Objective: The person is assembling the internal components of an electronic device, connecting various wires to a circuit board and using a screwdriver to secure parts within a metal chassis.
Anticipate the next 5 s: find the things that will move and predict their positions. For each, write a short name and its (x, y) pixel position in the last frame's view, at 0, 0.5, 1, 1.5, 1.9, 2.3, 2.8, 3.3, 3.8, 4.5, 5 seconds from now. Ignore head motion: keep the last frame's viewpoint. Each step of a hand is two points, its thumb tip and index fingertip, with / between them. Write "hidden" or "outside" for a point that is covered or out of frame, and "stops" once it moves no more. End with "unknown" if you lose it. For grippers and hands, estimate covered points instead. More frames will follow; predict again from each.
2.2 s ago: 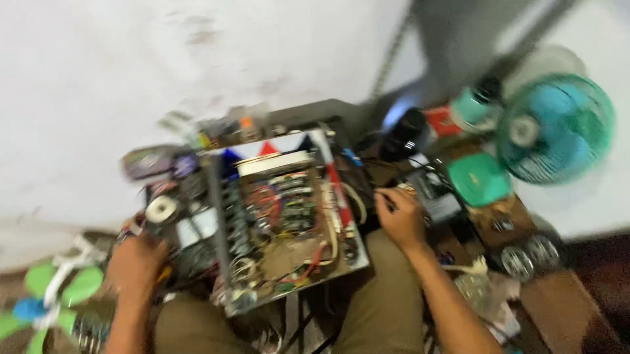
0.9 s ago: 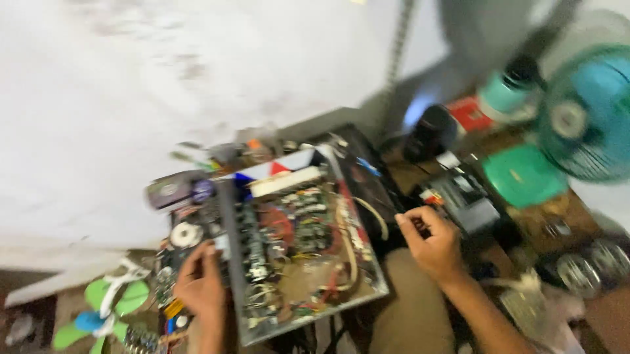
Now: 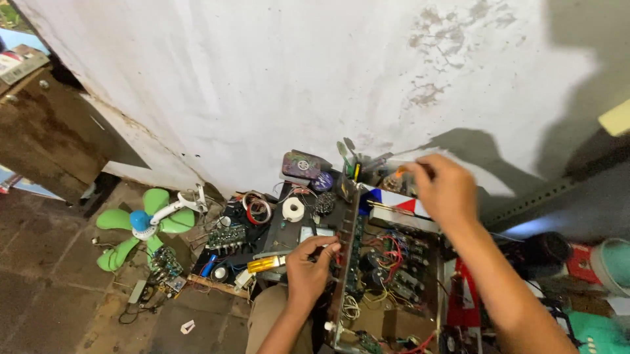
orange-handled screwdriver: (402, 171) (478, 261) (487, 277) (497, 301) (513, 307) (508, 300) (503, 302) (474, 324) (445, 303) hidden hidden
left hand: (336, 248)/(335, 240) (362, 248)/(363, 236) (376, 257)/(376, 245) (382, 262)/(382, 252) (391, 270)/(393, 260) (392, 272)/(395, 263) (396, 276)/(399, 269) (409, 289)/(414, 283) (425, 291)/(421, 262) (431, 284)/(422, 254) (406, 272)/(407, 257)
right hand: (413, 169)/(415, 164) (536, 273)/(529, 260) (543, 293)/(540, 279) (546, 325)/(542, 308) (571, 328)/(575, 313) (567, 323)/(570, 308) (561, 326)/(561, 307) outside/(481, 322) (477, 329)/(438, 289) (478, 306)/(441, 282) (477, 278)/(466, 279)

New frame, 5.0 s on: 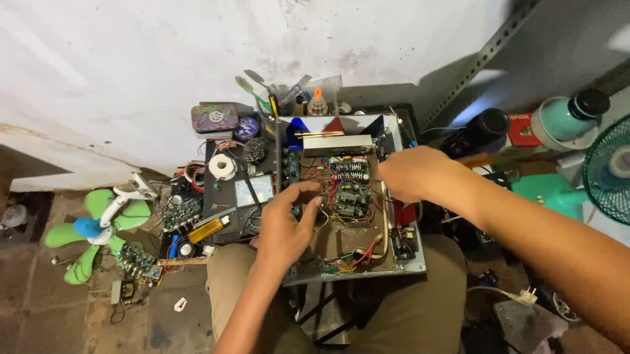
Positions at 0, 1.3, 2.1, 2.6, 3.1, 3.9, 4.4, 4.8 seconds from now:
orange-handled screwdriver: hidden (408, 155) (404, 159) (400, 159) (399, 156) (408, 171) (406, 166) (403, 160)
left hand: (319, 200)/(318, 184) (320, 198)/(322, 188) (321, 197)/(323, 187) (342, 181)/(345, 168) (425, 164)/(428, 134) (416, 164)/(426, 152) (416, 169)/(426, 159) (377, 157)/(385, 129)
right hand: (398, 182)/(391, 186) (375, 183)/(375, 184) (371, 186)/(372, 186) (369, 182)/(367, 182) (368, 174)/(365, 175) (381, 207)/(393, 215) (402, 178)/(398, 160) (394, 169)/(399, 158)

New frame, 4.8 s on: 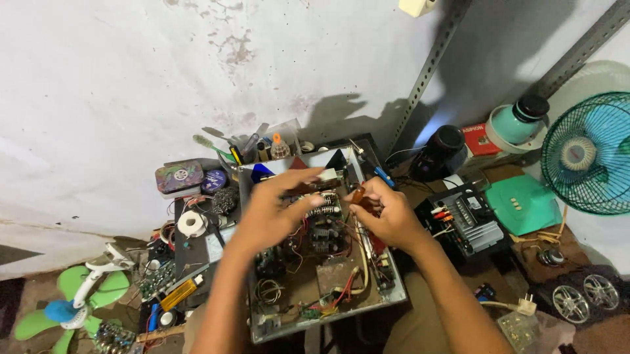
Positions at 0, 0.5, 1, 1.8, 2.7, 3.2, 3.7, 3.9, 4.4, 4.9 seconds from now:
orange-handled screwdriver: (354, 198) (362, 196) (363, 200) (353, 209) (346, 210) (345, 210) (341, 214) (343, 214) stops
left hand: (318, 202)/(322, 174) (259, 188)/(255, 172) (262, 188)/(260, 173) (260, 189)/(262, 178) (255, 195)/(257, 184) (257, 195)/(259, 183) (258, 194)/(259, 183) (257, 195)/(259, 184) stops
right hand: (348, 208)/(351, 196) (353, 204)/(364, 193) (352, 199)/(360, 198) (355, 205)/(360, 197) (350, 202)/(355, 201) (349, 208)/(352, 203) (344, 210)/(348, 203) (348, 211)/(353, 203) (356, 207)/(363, 203) (356, 211)/(363, 206)

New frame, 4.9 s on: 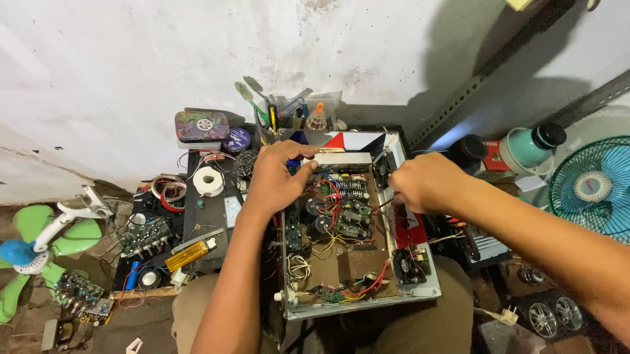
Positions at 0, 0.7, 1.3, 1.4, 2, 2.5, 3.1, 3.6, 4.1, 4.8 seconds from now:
orange-handled screwdriver: (391, 201) hidden hidden hidden (302, 100) stops
yellow and black screwdriver: (273, 118) (273, 118) (273, 118) (274, 113) (289, 73) (406, 167) (394, 191) (393, 192) (392, 200) (381, 206)
left hand: (312, 162)/(317, 150) (278, 141)/(277, 125) (217, 124)/(217, 112) (218, 123)/(218, 111) (264, 134)/(262, 125) (287, 146)/(288, 135) (295, 144)/(297, 135) stops
right hand: (404, 197)/(411, 193) (417, 136)/(410, 136) (291, 100)/(294, 99) (277, 102)/(286, 103) (296, 62)/(294, 51) (425, 161)/(418, 151) (400, 190)/(399, 182) (399, 190)/(400, 188) (405, 196)/(401, 193) (397, 197)/(395, 203)

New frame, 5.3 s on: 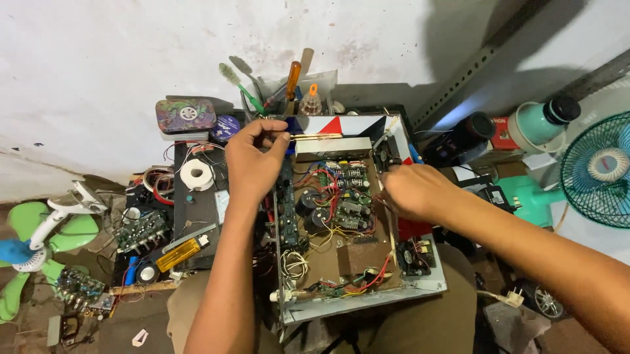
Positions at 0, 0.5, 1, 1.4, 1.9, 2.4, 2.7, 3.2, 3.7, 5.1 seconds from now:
left hand: (284, 138)/(285, 129) (282, 140)/(285, 130) (281, 140)/(283, 131) (280, 141)/(283, 130) (281, 141)/(284, 130) (282, 141)/(284, 130) (282, 142)/(284, 131) (277, 144)/(279, 133) (305, 170)/(306, 155) (25, 162)/(45, 150)
right hand: (394, 191)/(399, 195) (381, 193)/(384, 194) (386, 193)/(386, 193) (388, 192)/(384, 192) (387, 200)/(392, 198) (391, 200)/(400, 203) (394, 192)/(397, 197) (397, 199)/(393, 195) (391, 208)/(388, 204) (384, 228)/(390, 231)

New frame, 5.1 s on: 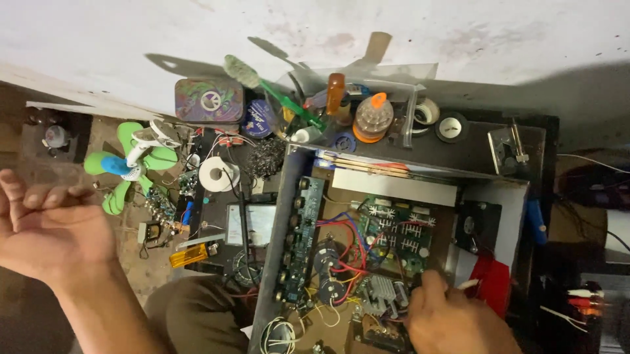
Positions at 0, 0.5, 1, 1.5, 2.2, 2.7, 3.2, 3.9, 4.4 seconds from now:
yellow and black screwdriver: (406, 278) (401, 272) (392, 275) (380, 278) (379, 289) (381, 296) (383, 297) (459, 323) (523, 256)
left hand: outside/(8, 185) (29, 198)/(45, 193) (160, 188)/(163, 176) (325, 302)/(332, 255) (317, 321)/(327, 286) (318, 308)/(325, 286) (318, 306)/(323, 286) (168, 211)/(174, 198) (175, 212)/(180, 207)
right hand: (433, 304)/(440, 309) (444, 298)/(447, 313) (468, 324)/(466, 309) (402, 312)/(384, 280) (403, 325)/(393, 300) (398, 327)/(389, 304) (402, 332)/(397, 316) (440, 316)/(438, 294) (526, 269)/(523, 250)

